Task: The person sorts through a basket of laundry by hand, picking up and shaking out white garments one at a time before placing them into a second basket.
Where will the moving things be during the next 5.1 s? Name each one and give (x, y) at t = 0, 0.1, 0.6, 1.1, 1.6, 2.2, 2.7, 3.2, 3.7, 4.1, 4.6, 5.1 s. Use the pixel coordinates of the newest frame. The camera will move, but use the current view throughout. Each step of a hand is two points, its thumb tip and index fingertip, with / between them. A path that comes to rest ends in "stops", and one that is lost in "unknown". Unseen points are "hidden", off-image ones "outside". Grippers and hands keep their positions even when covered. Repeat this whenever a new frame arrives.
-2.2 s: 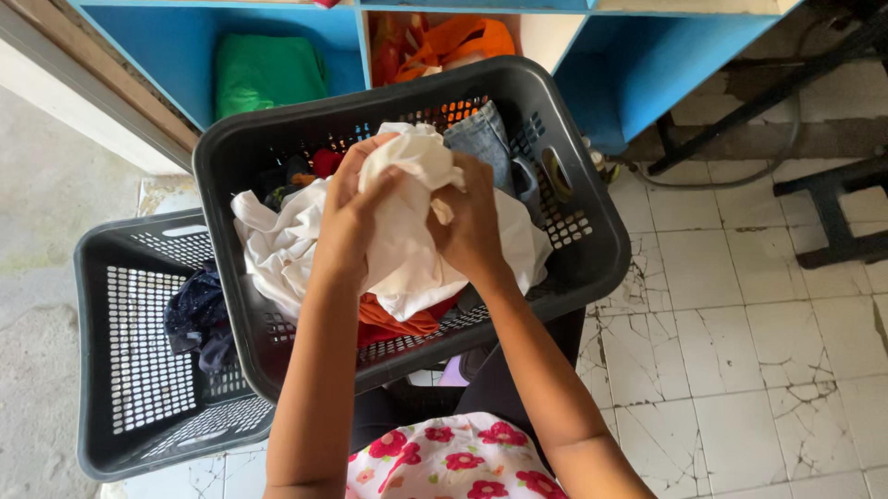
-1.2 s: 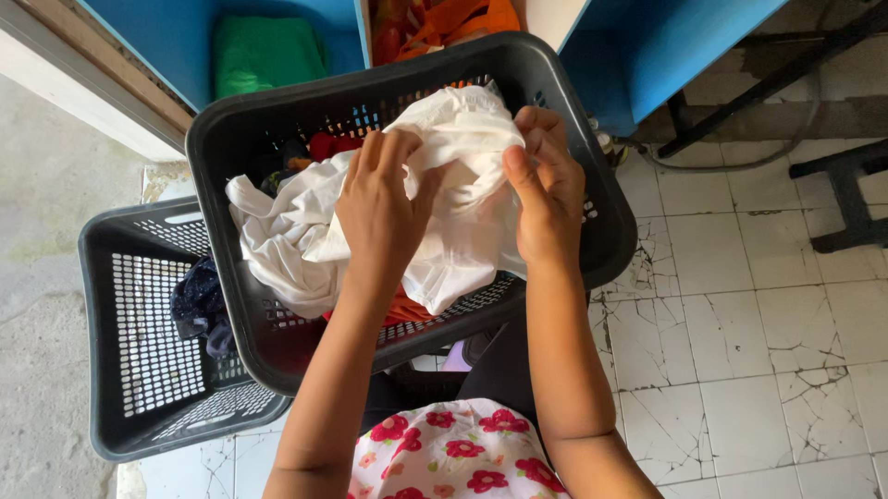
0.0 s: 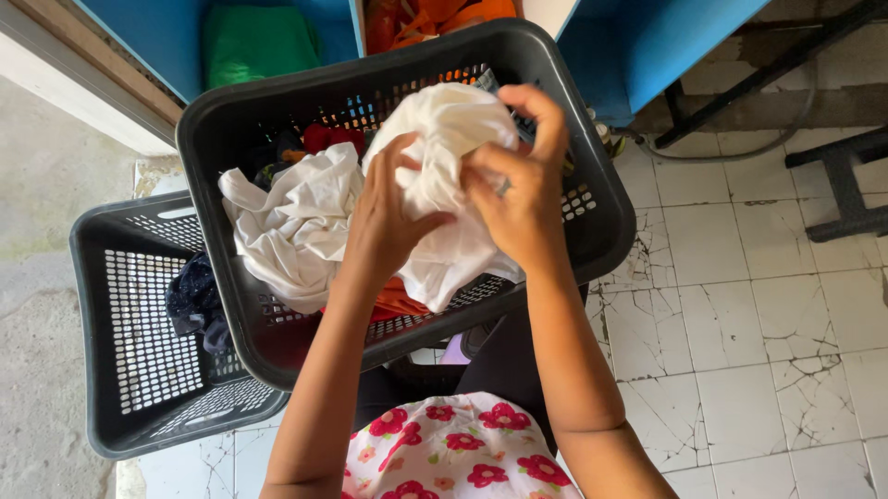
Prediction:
white shirt with black lettering: (441, 180) (440, 176) (416, 199) (429, 206) (432, 212) (421, 207) (423, 209) (459, 191) (420, 203) (400, 197) (412, 198) (420, 192)
left hand: (456, 223)/(411, 136) (443, 197)/(377, 137) (389, 199)/(387, 201) (351, 174)/(360, 185) (459, 229)/(409, 198) (372, 201)/(378, 186) (401, 211)/(407, 194) (404, 223)/(399, 205) (439, 235)/(411, 178) (436, 214)/(437, 223) (395, 203)/(415, 200) (396, 195)/(422, 184)
right hand: (457, 175)/(471, 175) (476, 156)/(497, 156) (440, 205)/(456, 198) (410, 281)/(421, 271) (458, 200)/(466, 199) (457, 224)/(460, 216) (441, 228)/(445, 212) (561, 177)/(560, 144) (519, 193)/(525, 202) (448, 221)/(446, 205) (497, 204)/(519, 210) (463, 237)/(501, 197)

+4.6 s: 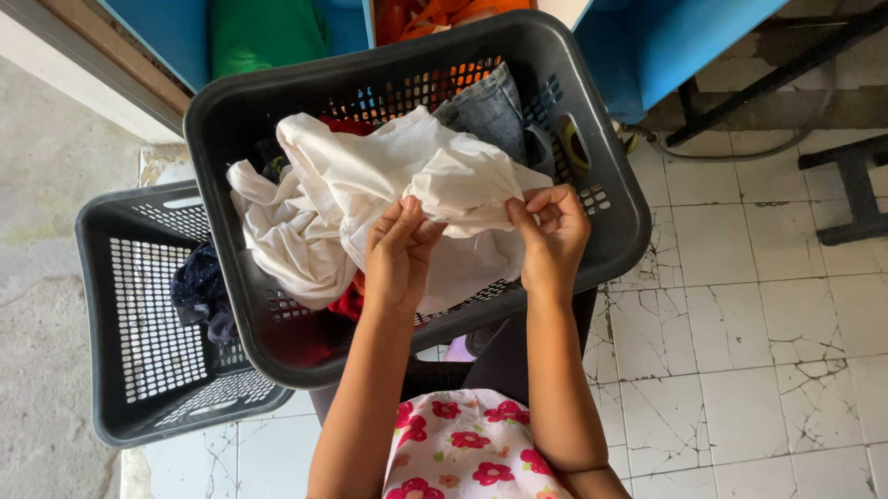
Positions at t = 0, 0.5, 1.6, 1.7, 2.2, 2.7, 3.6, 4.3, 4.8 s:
white shirt with black lettering: (423, 194) (432, 188) (430, 194) (432, 195) (432, 194) (451, 210) (416, 208) (441, 197) (457, 182)
left hand: (407, 199)/(426, 196) (408, 190)/(434, 180) (436, 207)/(441, 202) (434, 204)/(437, 199) (467, 222)/(449, 156) (424, 212)/(451, 167) (332, 172)/(342, 149) (464, 238)/(418, 183) (464, 201)/(441, 160)
right hand: (510, 203)/(532, 210) (476, 235)/(516, 196) (471, 217)/(479, 209) (472, 221)/(479, 211) (481, 206)/(489, 193) (524, 205)/(534, 196) (466, 222)/(471, 202) (526, 156)/(512, 190) (480, 194)/(493, 181)

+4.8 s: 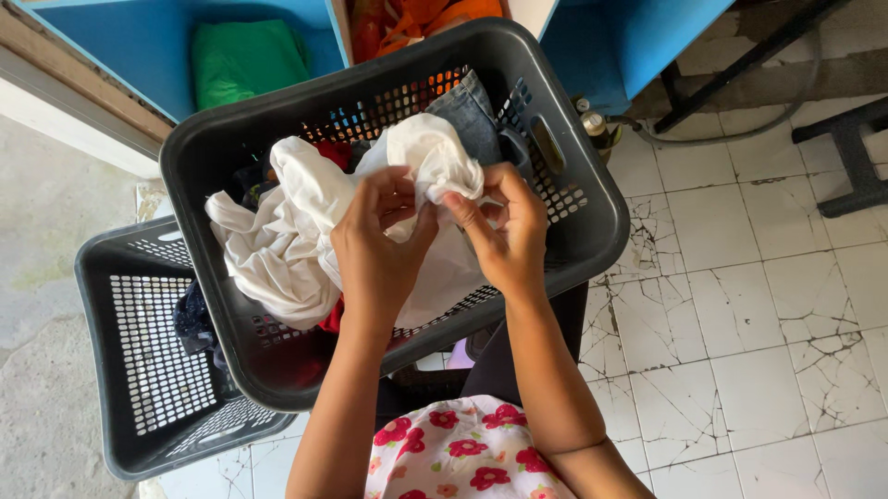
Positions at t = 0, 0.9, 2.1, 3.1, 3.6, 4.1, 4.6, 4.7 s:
white shirt with black lettering: (423, 187) (423, 208) (421, 213) (376, 176) (452, 166) (507, 200) (456, 206) (446, 213)
left hand: (433, 204)/(405, 167) (390, 198)/(400, 201) (396, 213)/(388, 171) (129, 228)/(52, 200) (430, 224)/(341, 120) (379, 179)/(403, 143) (402, 182)/(404, 161) (392, 192)/(396, 170)
right hand: (446, 196)/(460, 182) (473, 211)/(492, 194) (534, 189)/(543, 168) (603, 85)/(603, 73) (501, 160)/(511, 155) (668, 50)/(691, 51) (459, 191)/(478, 167) (447, 197)/(471, 176)

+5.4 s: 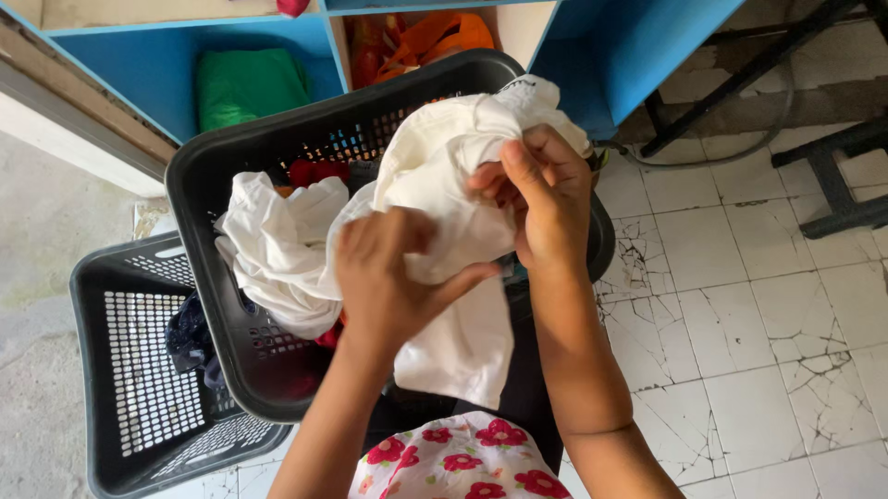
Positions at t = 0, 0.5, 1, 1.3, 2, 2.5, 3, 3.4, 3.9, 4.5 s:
white shirt with black lettering: (451, 215) (448, 198) (415, 206) (414, 220) (449, 199) (445, 194) (437, 194) (449, 188) (448, 201) (438, 188)
left hand: (472, 252)/(413, 234) (437, 227)/(379, 198) (371, 179)/(373, 184) (384, 184)/(384, 178) (454, 228)/(395, 155) (434, 194)/(418, 174) (377, 206)/(381, 200) (422, 221)/(424, 215) (418, 207)/(413, 204) (451, 227)/(450, 208)
right hand: (514, 147)/(507, 164) (565, 123)/(557, 141) (416, 233)/(431, 197) (418, 248)/(418, 191) (504, 168)/(506, 154) (471, 195)/(465, 174) (513, 184)/(514, 167) (494, 206)/(532, 177) (471, 226)/(485, 207) (470, 239)/(470, 212)

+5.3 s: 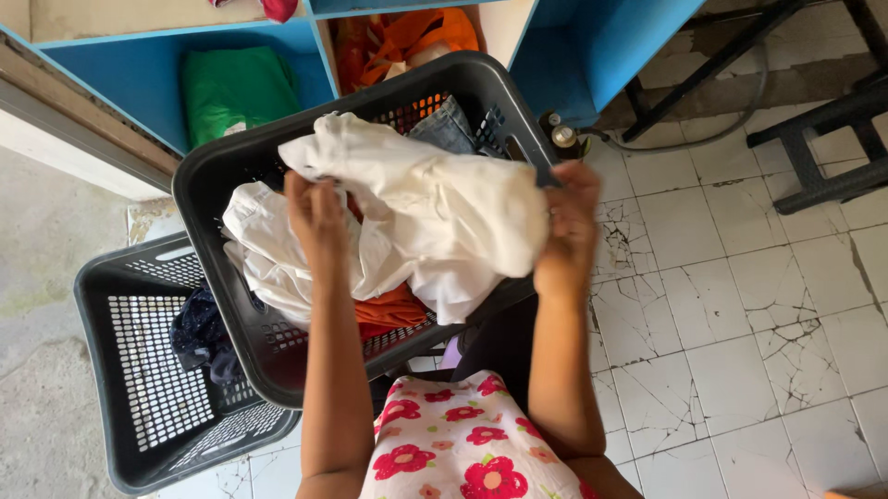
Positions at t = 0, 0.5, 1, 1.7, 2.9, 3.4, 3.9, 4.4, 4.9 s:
white shirt with black lettering: (437, 208) (460, 219) (485, 221) (463, 213) (429, 204) (420, 219) (439, 218) (456, 222) (451, 220)
left hand: (328, 184)/(328, 183) (428, 221)/(406, 202) (423, 198)/(439, 180) (465, 263)/(431, 242) (418, 218)/(417, 215) (361, 223)/(372, 217) (462, 264)/(433, 207) (428, 234)/(426, 200) (459, 229)/(443, 219)
right hand: (533, 210)/(528, 206) (518, 195)/(523, 198) (541, 212)/(542, 218) (525, 176)/(514, 177) (456, 213)/(459, 201) (460, 208)/(460, 200) (462, 229)/(467, 210) (538, 225)/(542, 228) (488, 229)/(492, 239)

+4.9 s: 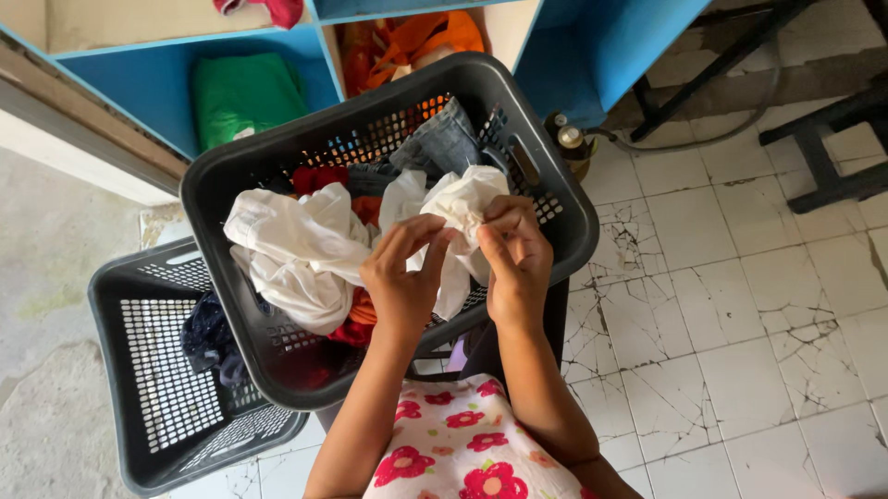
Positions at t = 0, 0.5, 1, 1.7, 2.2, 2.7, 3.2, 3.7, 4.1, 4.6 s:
white shirt with black lettering: (447, 219) (451, 226) (439, 228) (469, 229) (448, 232) (450, 227) (453, 226) stops
left hand: (455, 228)/(439, 219) (410, 220)/(414, 224) (423, 231)/(412, 217) (447, 230)/(445, 218) (433, 243)/(442, 244) (413, 236)/(420, 234) (478, 271)/(452, 219) (432, 250)/(435, 229) (431, 239)/(431, 226) (442, 232)/(431, 220)
right hand: (484, 228)/(488, 239) (501, 210)/(516, 203) (445, 257)/(447, 246) (535, 225)/(543, 225) (507, 239)/(504, 240) (512, 215)/(521, 205) (485, 234)/(483, 205) (545, 208)/(561, 191) (488, 243)/(497, 237) (538, 246)/(544, 239)

